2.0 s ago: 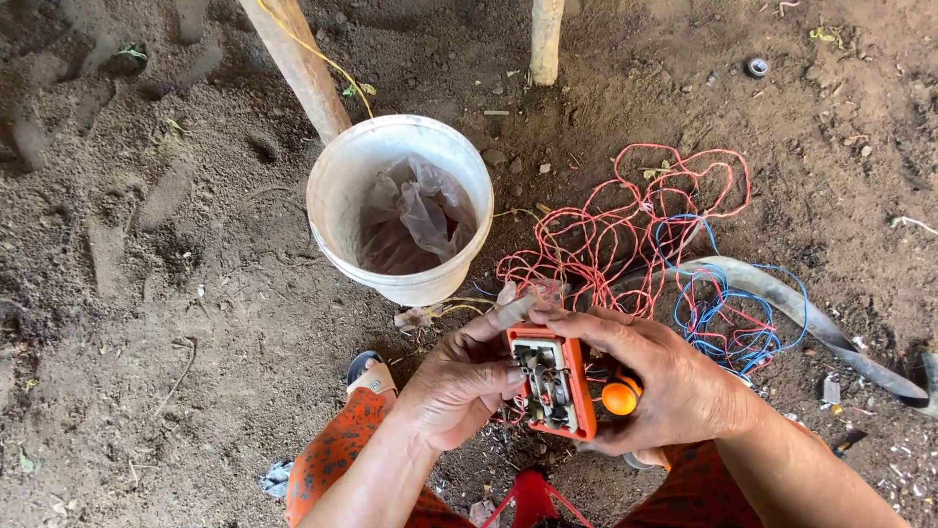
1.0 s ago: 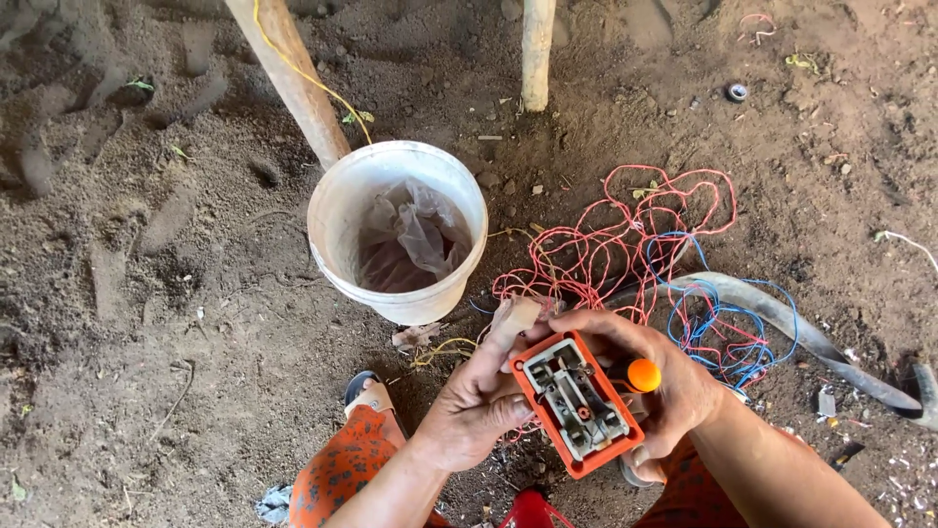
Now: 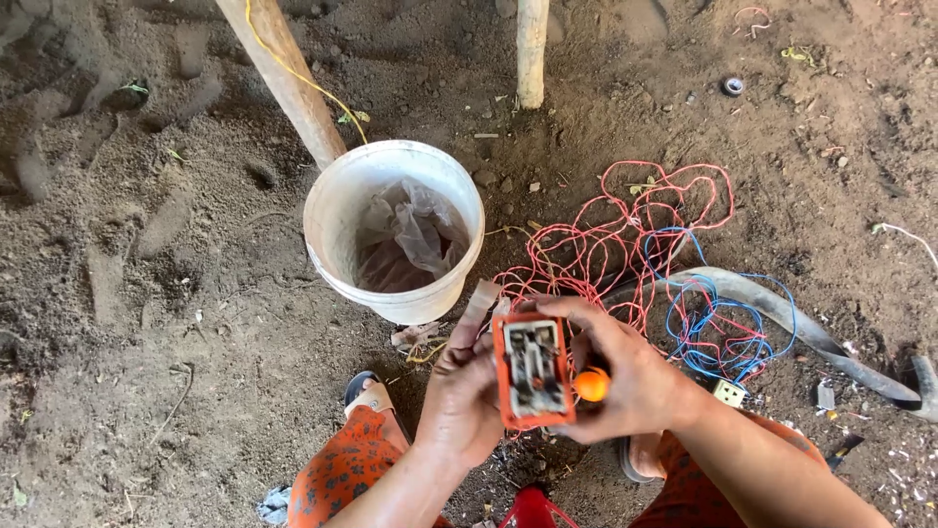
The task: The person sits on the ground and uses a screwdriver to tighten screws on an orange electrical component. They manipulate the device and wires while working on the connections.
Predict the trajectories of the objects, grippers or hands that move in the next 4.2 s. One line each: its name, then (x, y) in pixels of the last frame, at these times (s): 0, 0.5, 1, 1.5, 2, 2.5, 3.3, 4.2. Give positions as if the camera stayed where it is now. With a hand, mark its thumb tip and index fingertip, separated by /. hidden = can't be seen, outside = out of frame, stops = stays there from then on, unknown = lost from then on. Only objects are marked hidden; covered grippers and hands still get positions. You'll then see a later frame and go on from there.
orange electrical switch box: (533, 370) (523, 320) (519, 335) (515, 345) (519, 350) (523, 352) (522, 364) (534, 355)
orange and black screwdriver: (591, 384) (565, 347) (560, 361) (554, 373) (559, 379) (571, 376) (570, 396) (591, 385)
left hand: (505, 362)/(489, 290) (482, 339)/(485, 293) (493, 339)/(436, 271) (485, 340)/(423, 284) (489, 349)/(421, 267) (493, 341)/(437, 265) (493, 350)/(417, 307) (481, 380)/(449, 311)
right hand: (552, 424)/(541, 310) (531, 376)/(552, 272) (535, 386)/(542, 291) (526, 398)/(535, 299) (534, 403)/(541, 302) (541, 399)/(543, 303) (535, 415)/(544, 313) (542, 409)/(563, 304)

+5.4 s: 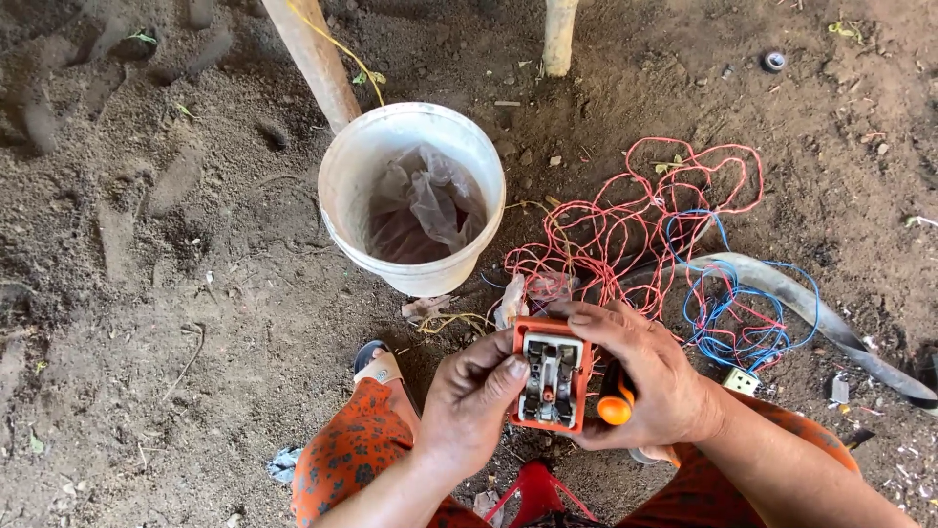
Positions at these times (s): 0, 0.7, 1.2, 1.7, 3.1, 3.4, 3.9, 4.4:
orange electrical switch box: (551, 375) (560, 378) (540, 370) (514, 332) (533, 348) (527, 348) (533, 356) (534, 358)
orange and black screwdriver: (617, 400) (627, 383) (604, 383) (897, 355) (672, 448) (658, 448) (703, 482) (694, 479)
left hand: (522, 369)/(539, 362) (522, 375)/(530, 325) (507, 351)/(528, 311) (490, 333)/(505, 268) (518, 348)/(538, 287) (508, 341)/(528, 282) (502, 349)/(542, 295) (519, 367)/(540, 294)
right hand: (562, 429)/(575, 324) (585, 437)/(580, 310) (550, 420)/(554, 307) (927, 350)/outside (756, 499)/(708, 483) (724, 475)/(687, 465) outside/(734, 516) outside/(720, 505)

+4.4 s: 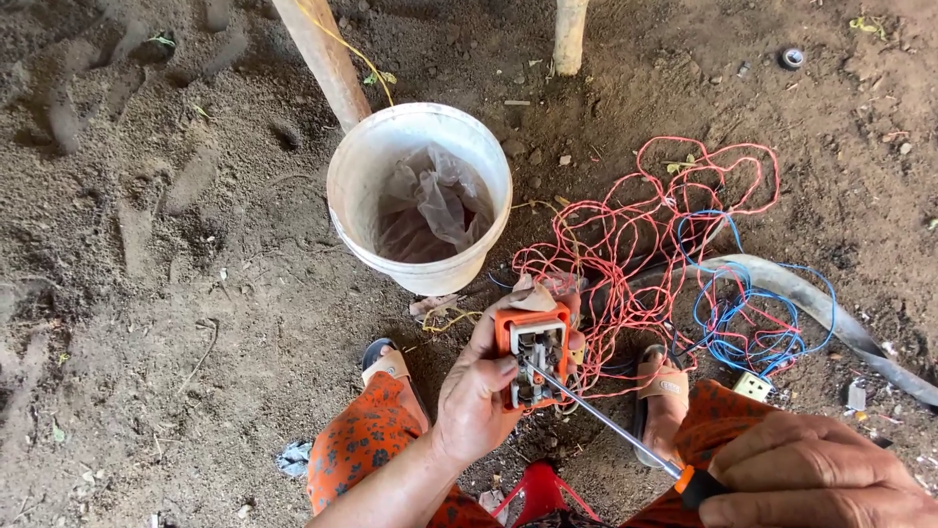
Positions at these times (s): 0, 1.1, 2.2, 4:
orange electrical switch box: (533, 358) (541, 355) (548, 348) (516, 306)
orange and black screwdriver: (692, 483) (695, 485) (649, 444) (665, 381)
left hand: (518, 366)/(541, 293) (530, 370)/(549, 314) (516, 322)/(560, 293) (489, 285)/(516, 235)
right hand: outside/(718, 509) outside/(721, 516) (692, 493)/(672, 473) (610, 385)/(614, 312)

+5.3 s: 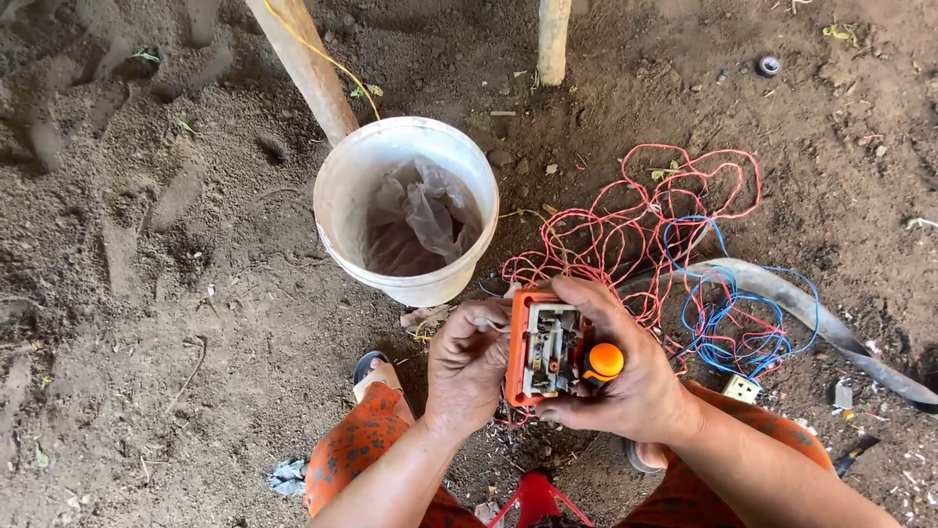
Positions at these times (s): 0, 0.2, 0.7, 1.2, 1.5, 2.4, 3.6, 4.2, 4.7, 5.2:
orange electrical switch box: (545, 349) (546, 353) (546, 326) (538, 314) (533, 309) (536, 284) (533, 380) (545, 369) (545, 377) (550, 347)
orange and black screwdriver: (602, 364) (603, 366) (592, 342) (577, 328) (575, 321) (545, 337) (605, 392) (601, 367) (605, 396) (575, 349)
left hand: (512, 343)/(510, 325) (512, 343)/(507, 329) (505, 326)/(493, 262) (521, 335)/(482, 264) (506, 318)/(481, 273) (524, 311)/(488, 261) (523, 412)/(551, 317) (539, 386)/(546, 321) (535, 386)/(545, 325) (540, 328)/(549, 310)
right hand: (541, 406)/(559, 285) (539, 407)/(555, 285) (537, 375)/(561, 268) (529, 363)/(557, 260) (530, 367)/(544, 259) (541, 307)/(538, 299) (547, 373)/(568, 375) (568, 362)/(580, 353) (558, 386)/(552, 364) (552, 332)/(556, 329)

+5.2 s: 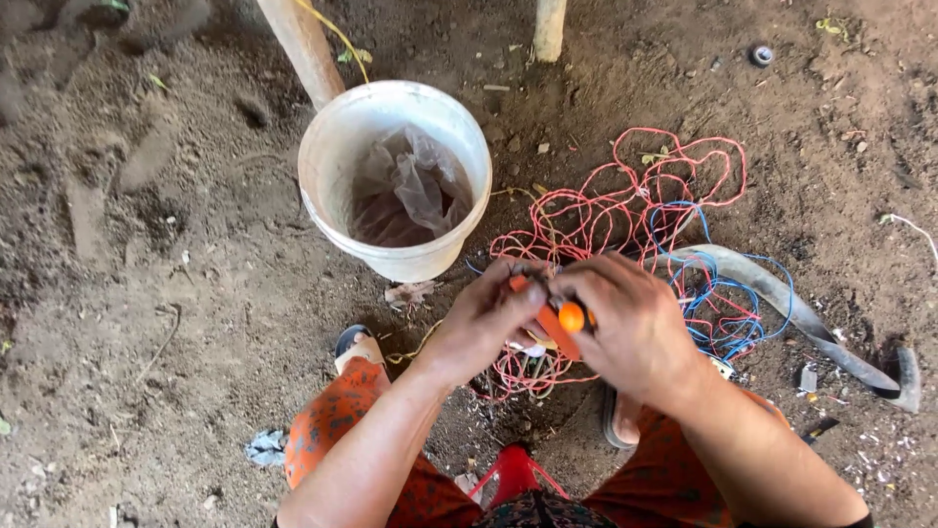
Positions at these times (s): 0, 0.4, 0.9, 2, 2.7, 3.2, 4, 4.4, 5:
orange electrical switch box: (547, 315) (533, 305) (540, 299) (547, 353) (547, 326) (552, 357) (540, 317) (540, 312) (522, 331)
orange and black screwdriver: (573, 317) (553, 298) (565, 302) (588, 370) (616, 325) (591, 346) (576, 310) (630, 287) (751, 372)
left hand: (538, 296)/(545, 280) (528, 278)/(532, 280) (531, 288)/(545, 270) (536, 318)/(576, 289) (522, 293)/(561, 256) (537, 320)/(558, 315) (520, 317)/(525, 239) (508, 293)/(534, 241) (495, 299)/(543, 274)
right hand: (550, 300)/(555, 297) (539, 282)/(542, 277) (550, 291)/(556, 285) (563, 353)/(549, 352) (580, 317)/(564, 313) (555, 335)/(547, 338) (553, 314)/(556, 312) (580, 300)/(574, 281) (831, 382)/(812, 387)

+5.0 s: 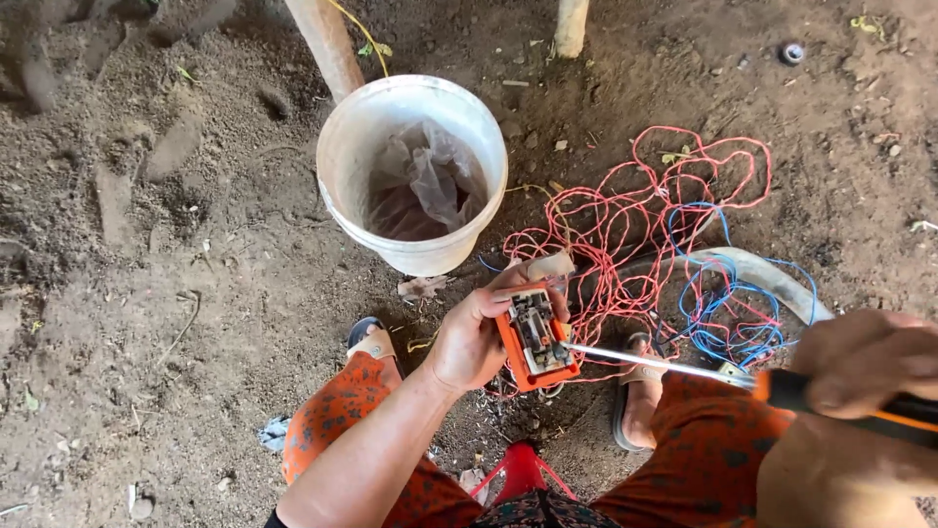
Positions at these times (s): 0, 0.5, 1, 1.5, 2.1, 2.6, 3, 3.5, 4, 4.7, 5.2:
orange electrical switch box: (536, 336) (547, 345) (550, 347) (548, 343) (534, 353) (533, 354) (531, 354) (522, 343) (531, 345) (529, 346) (525, 353)
orange and black screwdriver: (774, 387) (709, 364) (713, 361) (723, 385) (687, 393) (696, 402) (676, 395) (686, 314) (744, 373) (702, 394) (697, 363)
left hand: (510, 303)/(560, 278) (527, 315)/(571, 268) (531, 337)/(560, 303) (509, 302)/(562, 286) (494, 303)/(555, 291) (494, 304)/(557, 295) (491, 303)/(555, 302) (486, 325)/(529, 286) (504, 354)/(549, 283) (502, 355)/(553, 268) (496, 349)/(545, 288)
right hand: (860, 402)/(839, 405) (887, 468)/(777, 349) (875, 419)/(730, 353) (901, 492)/(798, 378) (807, 480)/(770, 409) (843, 505)/(783, 423) (736, 446)/(745, 401) (823, 284)/(742, 281) (794, 375)/(851, 353) (895, 476)/(795, 393) (801, 410)/(774, 365)

